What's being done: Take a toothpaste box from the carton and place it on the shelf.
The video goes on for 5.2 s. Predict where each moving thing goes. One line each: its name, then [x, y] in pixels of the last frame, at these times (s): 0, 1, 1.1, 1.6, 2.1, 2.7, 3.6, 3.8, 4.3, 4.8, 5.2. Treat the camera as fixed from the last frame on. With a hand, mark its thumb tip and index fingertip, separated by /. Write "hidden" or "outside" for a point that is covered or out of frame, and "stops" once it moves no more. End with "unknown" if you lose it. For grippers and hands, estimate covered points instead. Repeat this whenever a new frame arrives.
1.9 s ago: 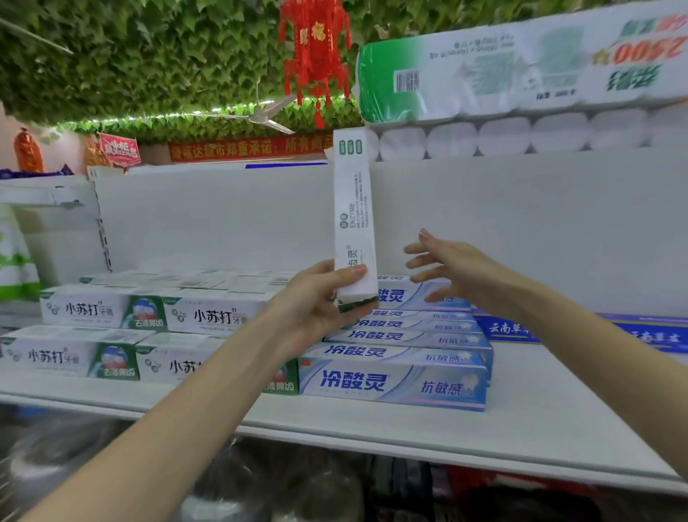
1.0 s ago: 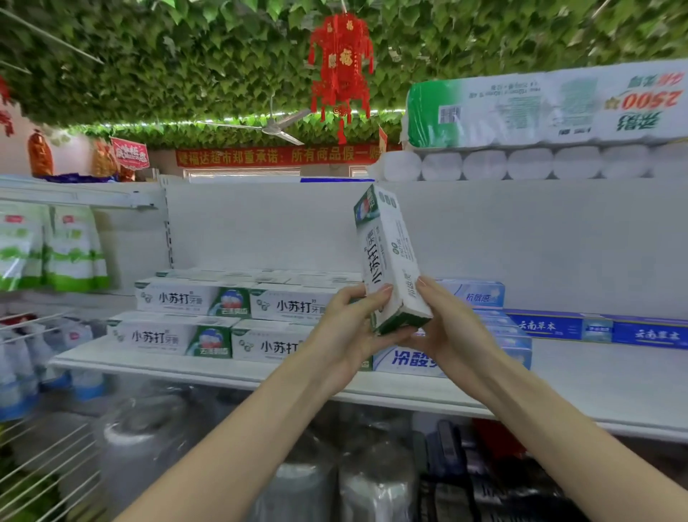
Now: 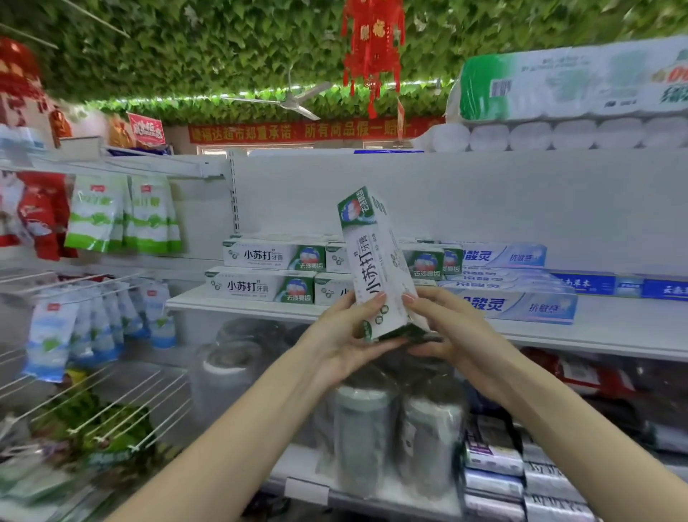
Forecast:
white and green toothpaste box: [381, 264] [319, 337] [308, 342] [235, 272] [239, 249] [251, 259] [244, 259] stops
left hand: [392, 301]/[393, 286] [269, 383]/[288, 343] [251, 381]/[266, 348] [179, 274]/[167, 264] [196, 231]/[197, 236] [212, 247]/[203, 239] [201, 282]/[182, 270] [239, 342]/[222, 321] outside outside outside
right hand: [402, 296]/[397, 291] [368, 284]/[367, 278] [362, 299]/[356, 296] [274, 260]/[280, 255] [271, 236]/[285, 234] [284, 253]/[305, 239] [269, 289]/[299, 274] [291, 348]/[319, 326] outside outside outside

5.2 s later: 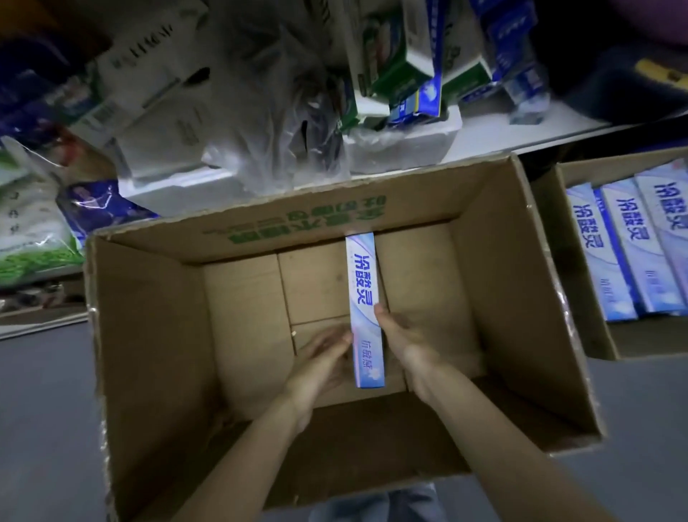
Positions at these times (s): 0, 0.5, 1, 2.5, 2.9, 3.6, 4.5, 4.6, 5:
light blue toothpaste box: [364, 310] [333, 319] [358, 335] hidden hidden hidden hidden hidden hidden
left hand: [351, 332]/[351, 330] [352, 329]/[360, 331] [365, 359]/[372, 355] unknown
right hand: [379, 309]/[373, 325] [357, 304]/[348, 324] [360, 367]/[370, 328] unknown

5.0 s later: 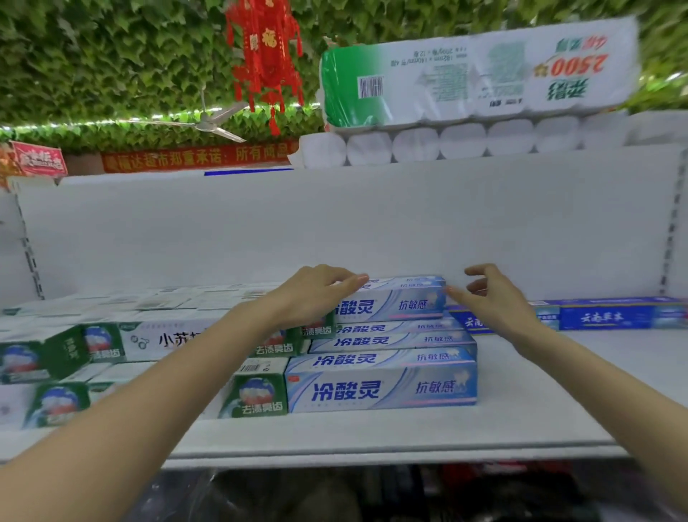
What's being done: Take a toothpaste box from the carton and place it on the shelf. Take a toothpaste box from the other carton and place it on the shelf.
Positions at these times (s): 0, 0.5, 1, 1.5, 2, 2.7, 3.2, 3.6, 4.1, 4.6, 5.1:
left hand: [367, 271]/[363, 276] [430, 480]/[410, 411] outside outside outside outside outside outside outside outside outside
right hand: [442, 286]/[462, 270] [509, 489]/[514, 417] outside outside outside outside outside outside outside outside outside

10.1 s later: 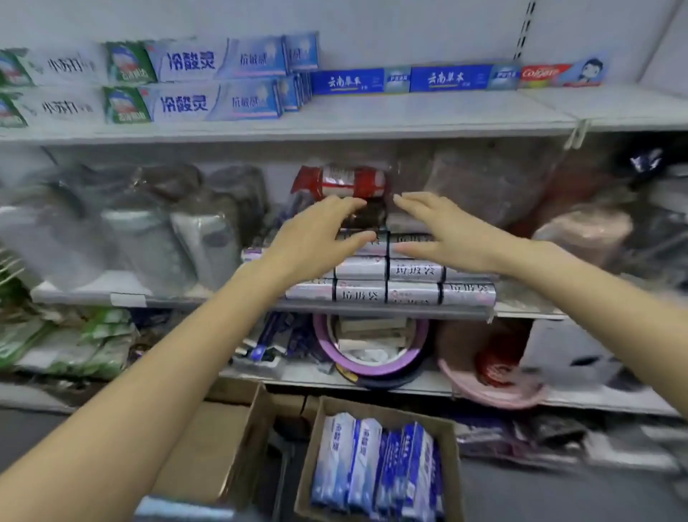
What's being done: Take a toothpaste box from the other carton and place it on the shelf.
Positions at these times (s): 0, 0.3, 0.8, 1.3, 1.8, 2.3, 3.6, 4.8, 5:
dark blue toothpaste box: [411, 463] [411, 463] [411, 463] [411, 463] [406, 466] [358, 451] [332, 468] [62, 40] outside
light blue toothpaste box: [365, 464] [365, 464] [365, 464] [365, 464] [365, 464] [365, 464] [361, 467] [252, 97] [203, 59]
left hand: [374, 229]/[367, 195] [368, 358]/[363, 329] [333, 464]/[327, 452] [357, 486]/[354, 482] [360, 490]/[358, 489] [353, 461]/[361, 471] [338, 494]/[341, 480] [72, 95]/[69, 84] [11, 42]/[14, 42]
right hand: [391, 245]/[394, 194] [381, 355]/[389, 315] [395, 453]/[414, 455] [401, 489]/[416, 496] [404, 497]/[418, 504] [351, 490]/[353, 490] [368, 485]/[360, 490] [286, 109]/[297, 80] [236, 50]/[242, 27]

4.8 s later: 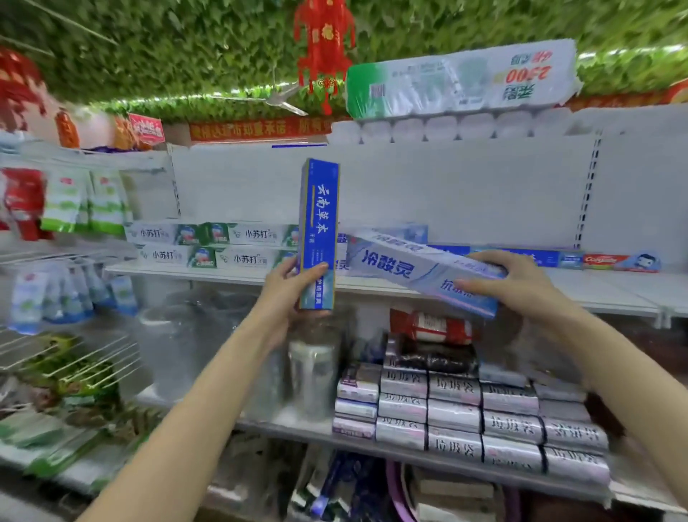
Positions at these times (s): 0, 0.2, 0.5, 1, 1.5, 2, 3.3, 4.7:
dark blue toothpaste box: [318, 235] [265, 205] [273, 206] [292, 192] [309, 191] [301, 190] [452, 172] [460, 254]
light blue toothpaste box: [425, 271] [376, 241] [366, 221] [376, 198] [378, 201] [362, 201] [344, 208] [344, 208]
left hand: [326, 266]/[321, 258] [274, 229]/[267, 226] [277, 226]/[273, 224] [294, 208]/[290, 210] [308, 203]/[308, 207] [301, 199]/[304, 203] [435, 192]/[440, 192] [462, 274]/[455, 267]
right hand: [456, 283]/[460, 266] [404, 240]/[407, 227] [388, 219]/[391, 208] [395, 196]/[399, 189] [395, 196]/[400, 191] [381, 194]/[384, 191] [477, 187]/[468, 183] [478, 251]/[493, 241]

